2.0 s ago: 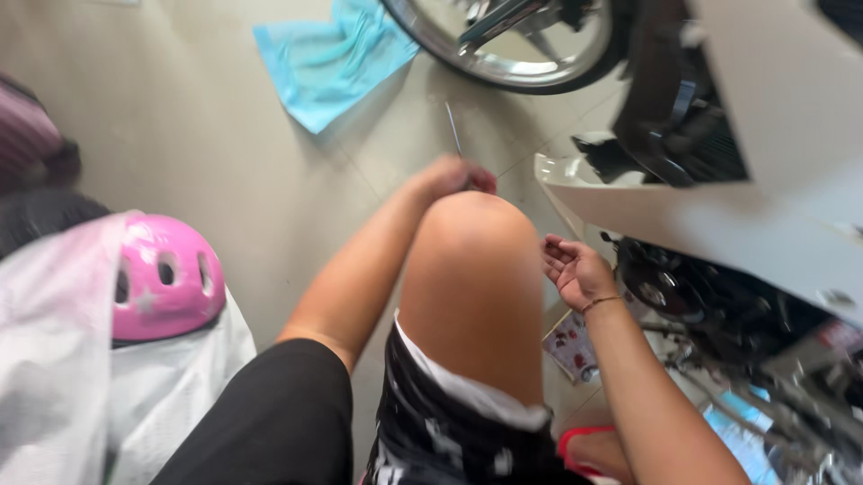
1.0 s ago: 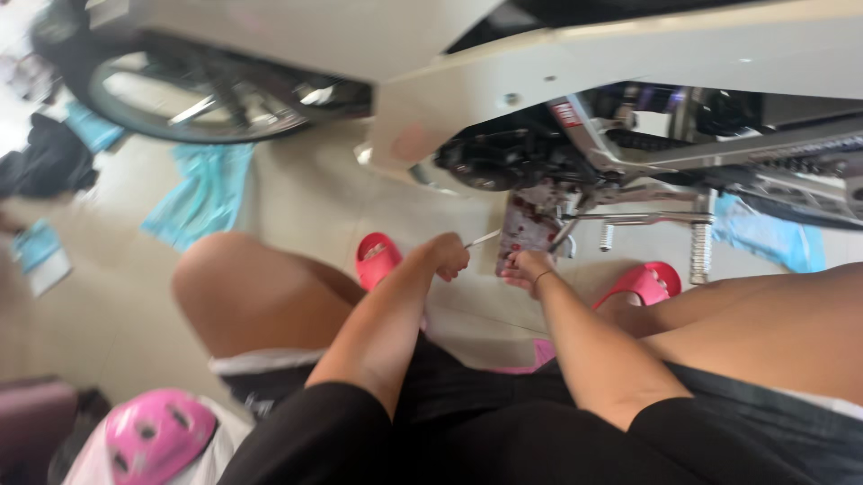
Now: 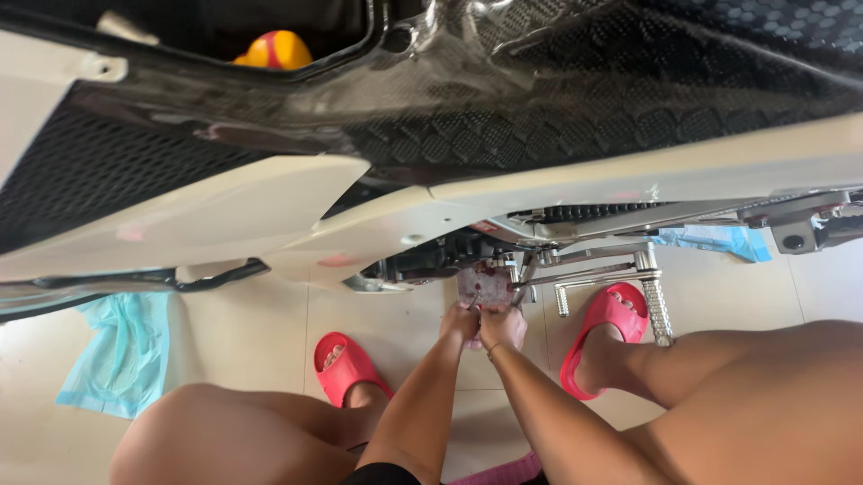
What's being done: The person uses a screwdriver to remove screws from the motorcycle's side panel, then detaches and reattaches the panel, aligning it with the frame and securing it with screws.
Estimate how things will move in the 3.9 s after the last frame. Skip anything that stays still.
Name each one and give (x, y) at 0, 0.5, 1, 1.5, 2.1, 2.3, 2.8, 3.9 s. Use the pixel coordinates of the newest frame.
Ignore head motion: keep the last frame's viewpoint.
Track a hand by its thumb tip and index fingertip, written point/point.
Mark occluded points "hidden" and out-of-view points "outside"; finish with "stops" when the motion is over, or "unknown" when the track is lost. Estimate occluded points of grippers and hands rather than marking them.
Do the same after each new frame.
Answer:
yellow and black screwdriver: (475, 312) (471, 328) (468, 326) (466, 325) (505, 369) stops
left hand: (477, 305)/(476, 312) (461, 347)/(462, 355) (467, 343)/(461, 332) (473, 336)/(469, 329) (435, 295)/(453, 296) (419, 308)/(436, 308) (454, 325)/(457, 319) (708, 450)/(765, 412)
right hand: (485, 309)/(486, 308) (496, 314)/(500, 304) (469, 325)/(473, 323) (471, 318)/(482, 314) (452, 307)/(441, 310) (424, 338)/(436, 346) (436, 380)/(420, 386) outside

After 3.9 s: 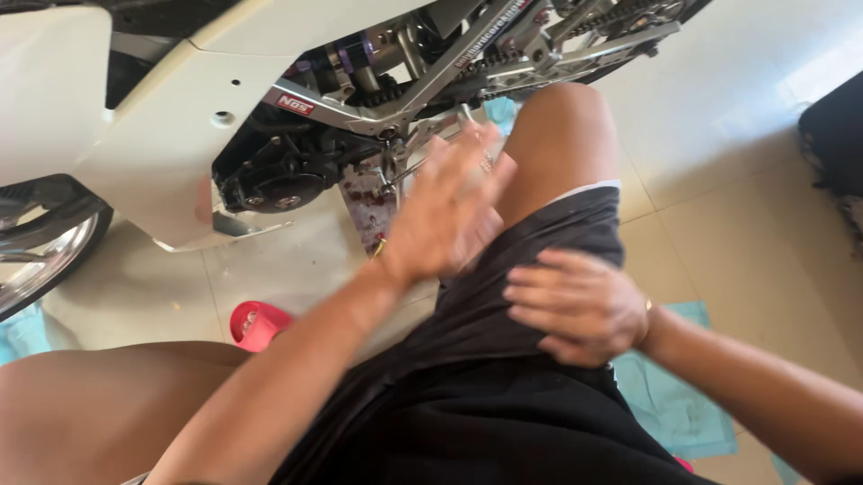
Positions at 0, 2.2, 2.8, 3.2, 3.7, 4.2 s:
left hand: (498, 212)/(505, 156) (287, 171)/(265, 231) (201, 194)/(165, 188) (141, 208)/(115, 216) (105, 191)/(125, 207) outside

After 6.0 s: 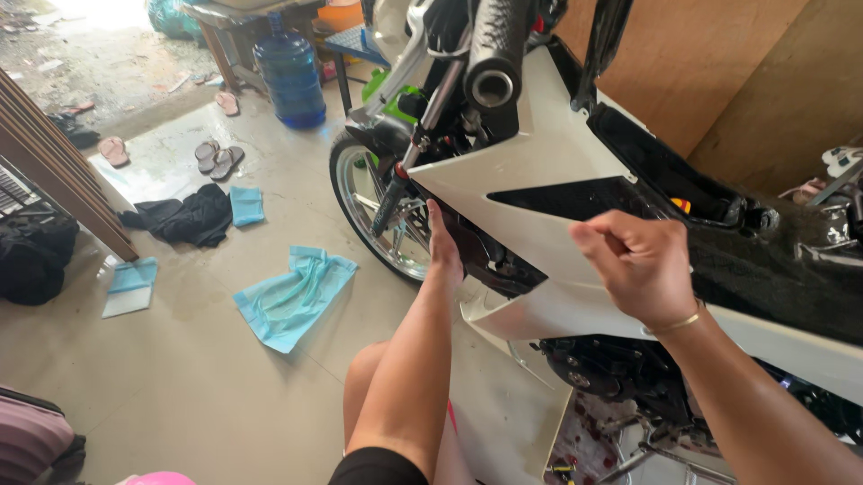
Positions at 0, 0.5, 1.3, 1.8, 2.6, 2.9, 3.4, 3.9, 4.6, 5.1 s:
white side panel with black mesh insert: (539, 236) (540, 232) (534, 234) (534, 236) (533, 232) (530, 232) (531, 231) (550, 230) (579, 220) (581, 220)
left hand: (428, 200)/(450, 201) (427, 201)/(452, 202) (421, 203)/(446, 200) (417, 207)/(441, 197) (423, 207)/(447, 202) (420, 204)/(439, 208) (420, 203)/(435, 193) (461, 200)/(407, 187) (561, 186)/(507, 133) (564, 181)/(511, 139)
right hand: (576, 223)/(582, 224) (590, 283)/(592, 272) (590, 272)/(592, 256) (587, 249)/(593, 232) (588, 254)/(591, 242) (589, 256)/(592, 243) (590, 265)/(593, 251) (623, 205)/(643, 183) (625, 203)/(627, 193) (623, 206)/(624, 195)

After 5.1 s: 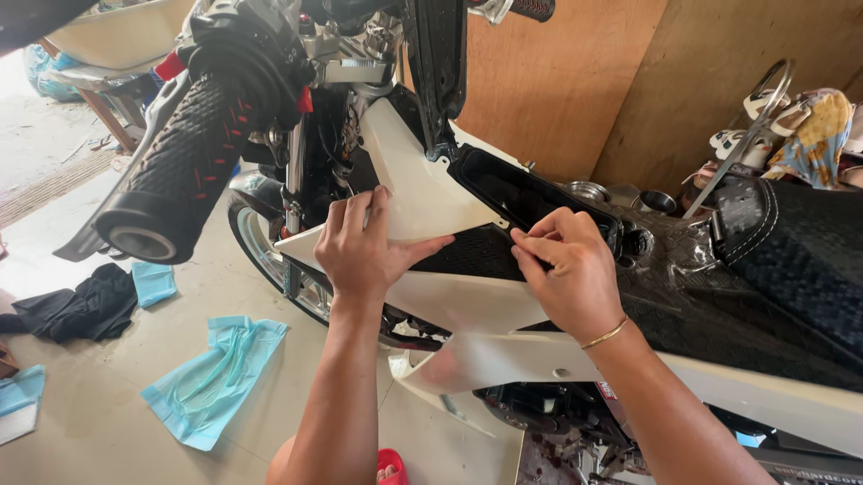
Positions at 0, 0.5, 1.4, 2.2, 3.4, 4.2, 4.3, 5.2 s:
left hand: (452, 229)/(384, 196) (449, 228)/(383, 196) (449, 229)/(383, 197) (461, 232)/(380, 172) (464, 222)/(473, 195) (467, 231)/(486, 200) (457, 232)/(477, 192) (462, 221)/(480, 184)
right hand: (514, 247)/(513, 236) (513, 247)/(512, 240) (516, 254)/(506, 234) (515, 235)/(519, 221) (505, 237)/(517, 237) (507, 236)/(530, 240) (507, 238)/(525, 239) (506, 242)/(536, 245)

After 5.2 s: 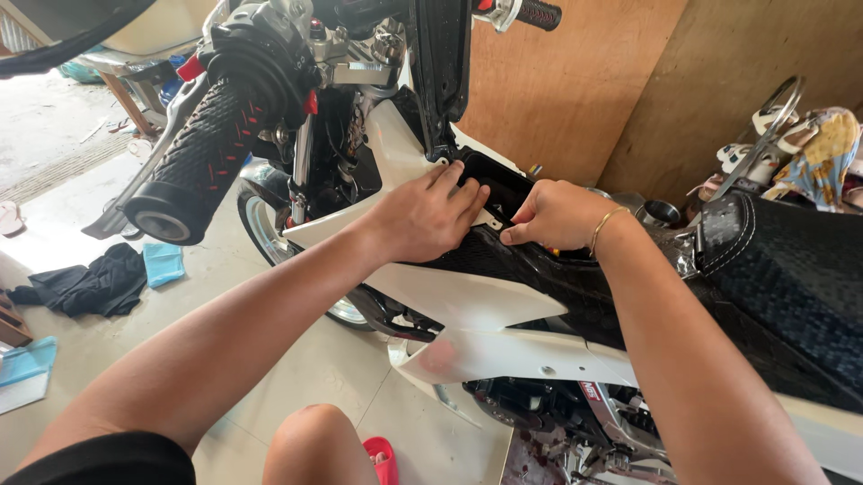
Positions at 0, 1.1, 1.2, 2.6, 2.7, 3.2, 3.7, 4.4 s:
white side panel with black mesh insert: (445, 286) (442, 286) (443, 284) (416, 267) (413, 261) (424, 270) (421, 270) (413, 260)
left hand: (463, 218)/(482, 184) (463, 216)/(478, 182) (464, 218)/(480, 185) (561, 342)/(545, 313) (562, 326)/(544, 312) (548, 331)/(551, 299) (542, 331)/(543, 306) (528, 298)/(552, 317)
right hand: (504, 241)/(533, 245) (503, 234)/(521, 241) (504, 235)/(523, 242) (549, 333)/(530, 334) (551, 323)/(532, 328) (561, 325)/(540, 316) (555, 335)/(529, 341) (678, 348)/(619, 344)

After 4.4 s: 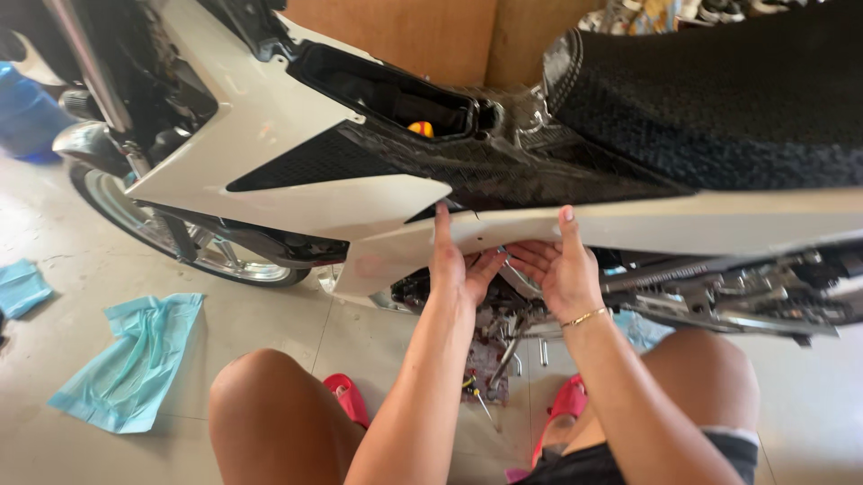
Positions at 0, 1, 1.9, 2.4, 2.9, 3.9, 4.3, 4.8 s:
left hand: (439, 211)/(470, 226) (447, 215)/(469, 228) (480, 274)/(452, 232) (461, 262)/(450, 224) (459, 271)/(448, 227) (456, 277)/(449, 229) stops
right hand: (572, 214)/(529, 231) (577, 214)/(541, 235) (467, 207)/(457, 139) (469, 215)/(464, 146) (470, 215)/(465, 146) (473, 215)/(467, 145) (473, 220)/(466, 146) (476, 214)/(467, 145)

